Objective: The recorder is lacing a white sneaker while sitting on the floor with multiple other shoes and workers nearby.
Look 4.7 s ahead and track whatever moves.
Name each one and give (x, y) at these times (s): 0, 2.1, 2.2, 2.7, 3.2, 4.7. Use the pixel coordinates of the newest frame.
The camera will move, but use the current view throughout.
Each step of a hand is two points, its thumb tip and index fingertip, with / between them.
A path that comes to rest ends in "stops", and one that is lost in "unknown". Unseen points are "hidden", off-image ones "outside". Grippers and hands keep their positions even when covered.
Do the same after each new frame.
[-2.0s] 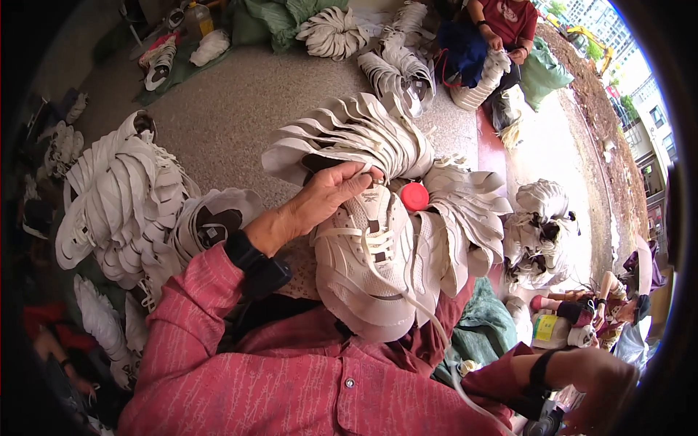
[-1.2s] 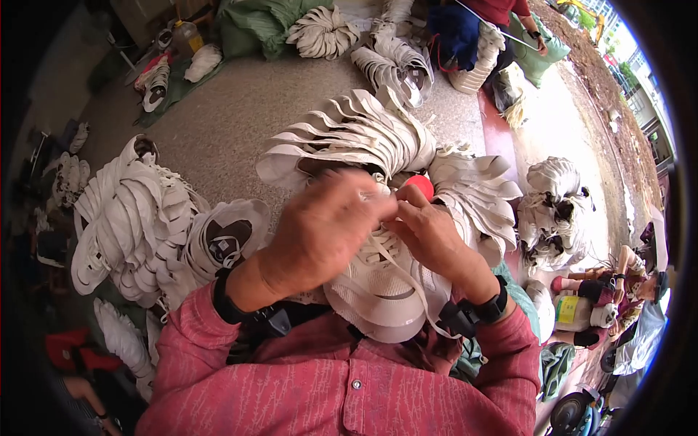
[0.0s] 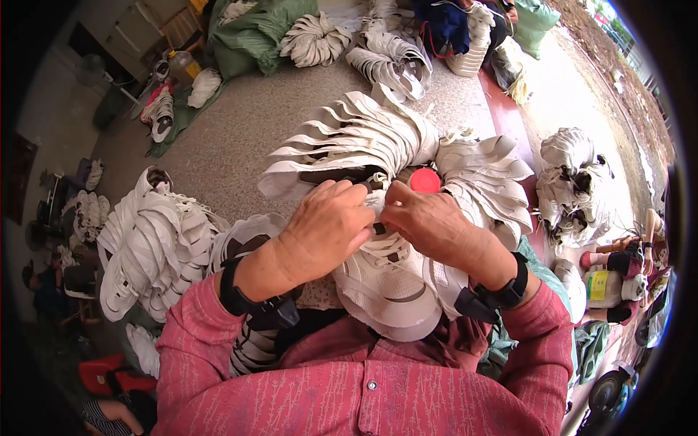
left hand: (367, 233)/(363, 226) (378, 215)/(367, 213) (370, 223)/(360, 218) (354, 228)/(349, 224) (352, 229)/(350, 229) (348, 220)/(356, 199)
right hand: (401, 224)/(394, 221) (401, 225)/(399, 218) (399, 223)/(397, 223) (380, 223)/(385, 224) (381, 215)/(379, 211) (396, 251)/(392, 262)

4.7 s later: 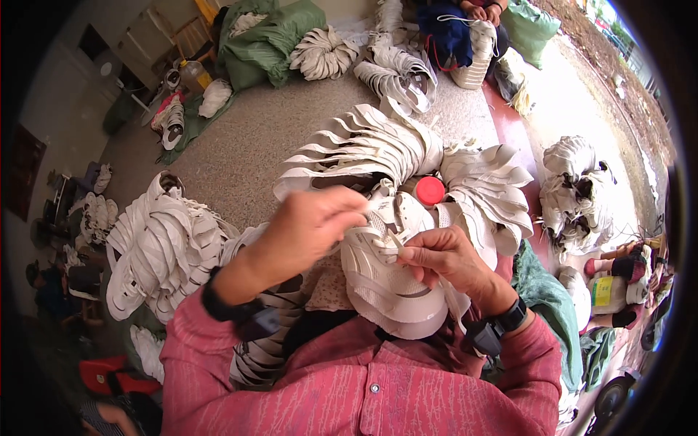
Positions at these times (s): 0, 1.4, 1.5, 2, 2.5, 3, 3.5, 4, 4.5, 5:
white sneaker upper: (387, 268) (387, 268) (387, 268) (389, 263) (383, 260) (384, 258) (377, 261) (388, 253) (401, 257) (394, 256)
white shoelace: (387, 244) (389, 248) (389, 248) (391, 250) (391, 246) (394, 243) (416, 236) (412, 235) (406, 240) (394, 233)
left hand: (360, 220)/(367, 200) (381, 234)/(375, 233) (382, 234)/(376, 233) (381, 231)/(378, 179) (382, 239)/(399, 187) (386, 237)/(394, 185) (388, 210)/(400, 196) (379, 234)/(387, 181) (390, 255)/(390, 247) (353, 213)/(352, 219)
right hand: (404, 251)/(400, 262) (393, 271)/(387, 276) (393, 272)/(387, 276) (410, 256)/(405, 250) (414, 235)/(404, 225) (402, 234)/(403, 230) (586, 141)/(590, 151) (548, 161)/(542, 154) (422, 213)/(420, 217) (418, 219)/(421, 227)

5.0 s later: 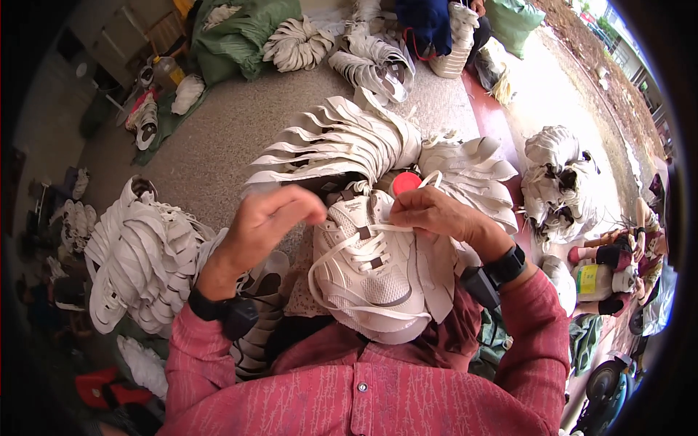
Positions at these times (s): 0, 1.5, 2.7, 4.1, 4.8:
white shoelace: (369, 238) (356, 224) (335, 239) (368, 240) (357, 244)
left hand: (322, 220)/(322, 225) (138, 150)/(133, 152) (144, 264)/(158, 285) (348, 223)/(349, 219) (340, 217)/(342, 229)
right hand: (395, 220)/(397, 228) (383, 217)/(368, 201) (407, 229)/(406, 221) (404, 203)/(399, 199) (382, 233)/(386, 223)

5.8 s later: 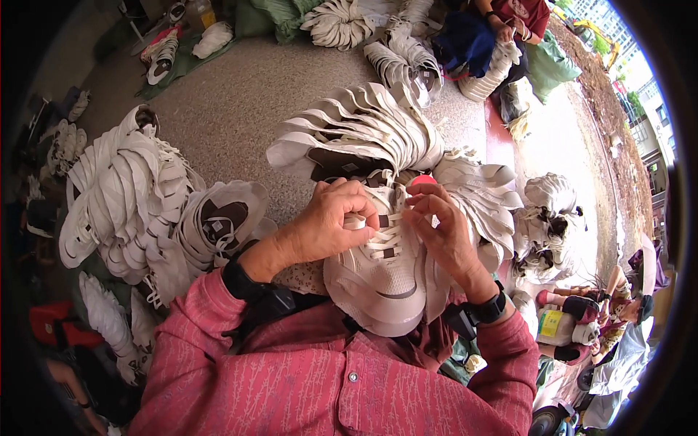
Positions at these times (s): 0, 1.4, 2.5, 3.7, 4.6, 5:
white shoelace: (382, 232) (366, 219) (368, 224) (363, 223) (365, 228) (375, 236)
left hand: (371, 235)/(367, 229) (112, 194)/(119, 176) (109, 201)/(113, 184) (353, 222)/(347, 225) (359, 222)/(364, 209) (361, 233)/(360, 219)
right hand: (410, 217)/(413, 215) (401, 214)/(402, 207) (406, 221)/(407, 210) (376, 228)/(380, 234) (380, 233)/(382, 231) (378, 227)/(372, 217)

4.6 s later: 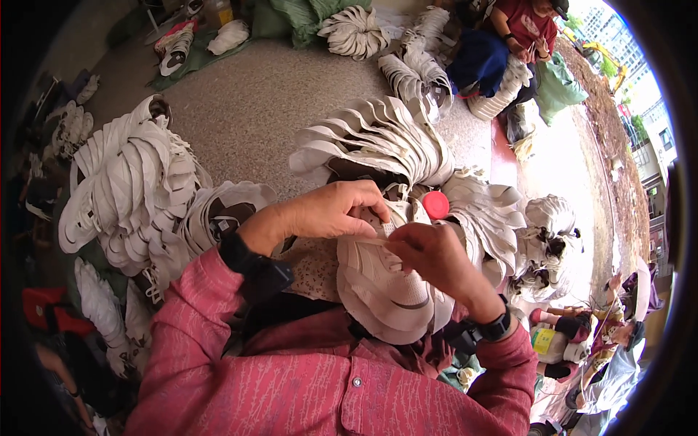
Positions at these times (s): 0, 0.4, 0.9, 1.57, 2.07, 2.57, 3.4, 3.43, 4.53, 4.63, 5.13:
white shoelace: (382, 239) (391, 247) (404, 236) (404, 227) (401, 232) (407, 231) (398, 227) (398, 226) (409, 226) stops
left hand: (377, 232)/(383, 220) (378, 243)/(378, 229) (392, 245)/(387, 232) (399, 244)/(389, 239) (383, 249)/(382, 240) (394, 227)/(394, 224) (395, 188)/(384, 195) (395, 190)/(383, 195) (464, 186)/(452, 200) (466, 189)/(460, 199) (357, 151)/(374, 144)
right hand: (396, 244)/(397, 243) (393, 239)/(389, 228) (443, 174)/(432, 181) (550, 160)/(549, 164) (448, 205)/(444, 189) (440, 209)/(438, 203) (439, 198)/(432, 185) (438, 198)/(431, 184) (437, 199)/(431, 198) (417, 206)/(411, 196) (477, 170)/(459, 183)

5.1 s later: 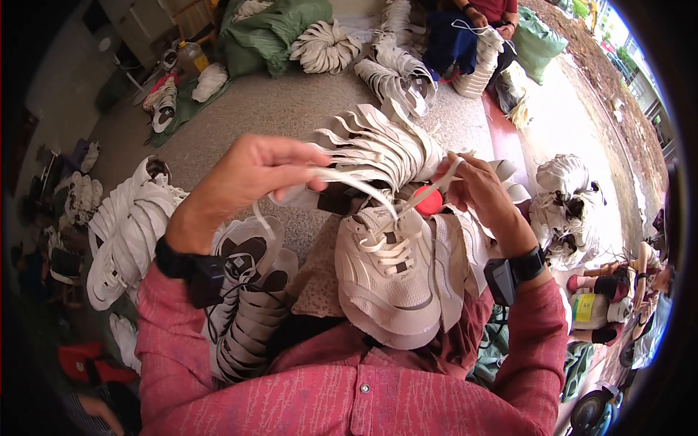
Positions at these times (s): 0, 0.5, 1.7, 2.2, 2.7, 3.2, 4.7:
white shoelace: (390, 227) (386, 232) (392, 236) (389, 239) (387, 242) (387, 244) (381, 231)
left hand: (311, 174)/(329, 162) (226, 242)/(229, 246) (384, 202)/(386, 202) (390, 224)/(391, 220) (393, 229)/(395, 216) (395, 228)/(393, 223) (196, 219)/(206, 206)
right hand: (454, 154)/(441, 173) (488, 159)/(478, 164) (431, 192)/(431, 199) (418, 221)/(414, 223) (412, 215)/(416, 222) (410, 212)/(406, 208) (436, 209)/(428, 201)

